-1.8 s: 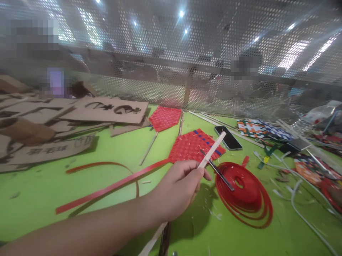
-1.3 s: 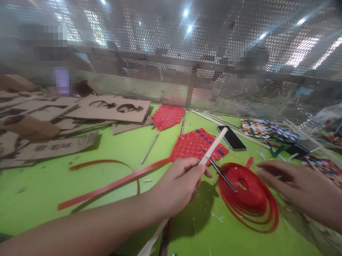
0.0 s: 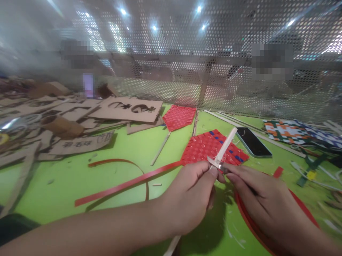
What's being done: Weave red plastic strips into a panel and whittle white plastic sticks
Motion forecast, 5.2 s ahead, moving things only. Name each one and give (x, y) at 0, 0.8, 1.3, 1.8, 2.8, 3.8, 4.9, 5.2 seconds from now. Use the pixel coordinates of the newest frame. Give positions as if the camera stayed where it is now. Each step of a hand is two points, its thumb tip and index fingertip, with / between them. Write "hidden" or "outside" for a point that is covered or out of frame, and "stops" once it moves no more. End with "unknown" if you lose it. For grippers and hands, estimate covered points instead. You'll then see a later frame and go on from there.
white plastic stick: (215, 164) (212, 168) (212, 166) (210, 167) (208, 164) stops
slim metal craft knife: (227, 170) (225, 170) (225, 167) (222, 168) (221, 166) (226, 164) (224, 163) (222, 164)
left hand: (217, 168)/(217, 188) (216, 171)/(213, 190) (210, 168)/(214, 179) (209, 173)/(211, 185) (206, 168)/(211, 179) (209, 164)/(213, 176) (205, 166)/(209, 177) (206, 168)/(211, 179)
right hand: (229, 180)/(216, 170) (232, 182)/(223, 172) (238, 186)/(223, 173) (230, 181)/(220, 173) (230, 176)/(221, 171) (237, 175)/(227, 168) (238, 177)/(227, 170) (235, 177)/(223, 168)

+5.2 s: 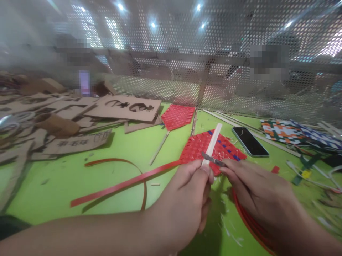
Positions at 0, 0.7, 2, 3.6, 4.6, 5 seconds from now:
white plastic stick: (206, 163) (209, 164) (212, 160) (213, 168) (212, 162) (212, 165)
slim metal craft knife: (220, 164) (246, 155) hidden hidden hidden (238, 156)
left hand: (205, 168)/(210, 179) (208, 167)/(211, 180) (222, 164)/(214, 187) (216, 169)/(218, 193) (220, 164)/(211, 189) (214, 166)/(215, 187)
right hand: (233, 177)/(222, 168) (250, 165)/(241, 160) unknown

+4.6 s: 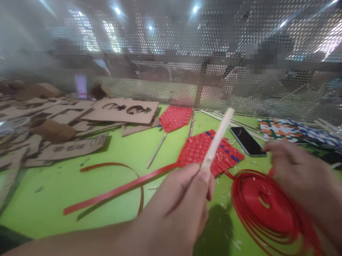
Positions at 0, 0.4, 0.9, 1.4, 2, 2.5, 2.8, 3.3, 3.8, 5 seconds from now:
slim metal craft knife: hidden (235, 157) (229, 148) (219, 161) (223, 159) (226, 153) (228, 151) (225, 153) stops
left hand: (214, 165)/(206, 191) (210, 167)/(211, 188) (212, 162)/(213, 173) (215, 164)/(216, 180) (214, 165)/(216, 184) (221, 167)/(227, 169) (217, 161)/(226, 175) (211, 159)/(224, 176) (214, 162)/(223, 180) (211, 168)/(212, 180)
right hand: (260, 152)/(254, 156) (236, 161)/(235, 173) (221, 130)/(219, 150) (220, 165)/(214, 173) (224, 166)/(212, 165) (227, 158)/(220, 166) (230, 156)/(222, 155) (225, 158)/(219, 162) (228, 157)/(225, 168) (225, 158)/(218, 155)

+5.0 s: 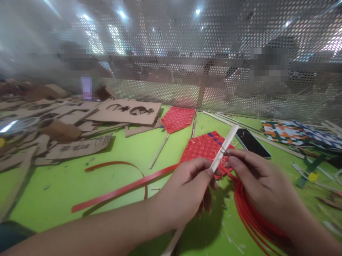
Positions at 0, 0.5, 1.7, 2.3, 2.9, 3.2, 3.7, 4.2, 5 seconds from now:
white plastic stick: (214, 166) (219, 170) (213, 169) (212, 167) (213, 168) (215, 166) (218, 173) (215, 166) (217, 166)
slim metal craft knife: (228, 154) (238, 153) (221, 163) (220, 160) (232, 152) (224, 160) (245, 143) (222, 163) (223, 161)
left hand: (214, 170)/(216, 183) (221, 172)/(219, 188) (215, 170)/(214, 184) (214, 166)/(208, 179) (213, 170)/(211, 184) (219, 168)/(225, 190) (221, 175)/(230, 201) (219, 167)/(216, 186) (210, 164)/(215, 195)
right hand: (229, 161)/(222, 157) (230, 160)/(224, 170) (228, 169)/(220, 168) (224, 169)/(220, 163) (239, 162)/(230, 158) (229, 168)/(220, 165) (256, 148)/(244, 148) (227, 167)/(222, 174) (228, 167)/(222, 170)

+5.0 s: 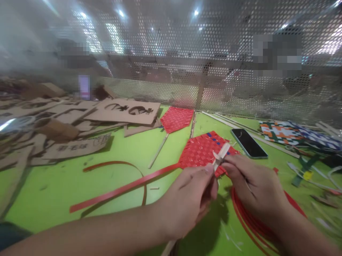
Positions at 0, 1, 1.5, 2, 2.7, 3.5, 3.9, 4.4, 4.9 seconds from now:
white plastic stick: (215, 165) (213, 166) (212, 163) (222, 177) (213, 168) (216, 175) (210, 164) (212, 166) (211, 166)
slim metal craft knife: (221, 161) (220, 160) (220, 161) (273, 132) (218, 163) (253, 140) (214, 162) stops
left hand: (208, 164)/(214, 193) (214, 169)/(214, 188) (212, 168)/(214, 185) (228, 181)/(219, 209) (214, 171)/(214, 192) (216, 174)/(219, 194) (213, 166)/(213, 190) (220, 167)/(225, 180) (221, 165)/(216, 184)
right hand: (226, 166)/(220, 169) (223, 167)/(216, 170) (226, 168)/(218, 167) (269, 142)/(259, 141) (224, 170)/(218, 170) (252, 146)/(244, 145) (218, 168)/(212, 172) (221, 166)/(216, 171) (220, 168)/(215, 174)

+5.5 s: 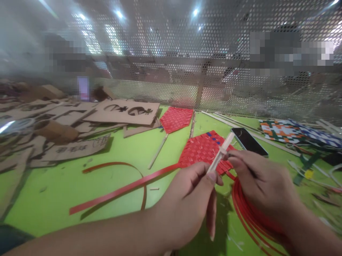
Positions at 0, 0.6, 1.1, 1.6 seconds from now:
white plastic stick: (212, 169) (222, 178) (212, 168) (211, 169)
slim metal craft knife: (227, 154) (254, 138) (215, 166) (246, 143)
left hand: (218, 169)/(220, 187) (222, 180)/(206, 207) (216, 172)/(213, 195) (215, 171)/(213, 199)
right hand: (231, 162)/(223, 161) (252, 146)/(246, 143) (220, 173)/(216, 181) (252, 147)/(242, 147)

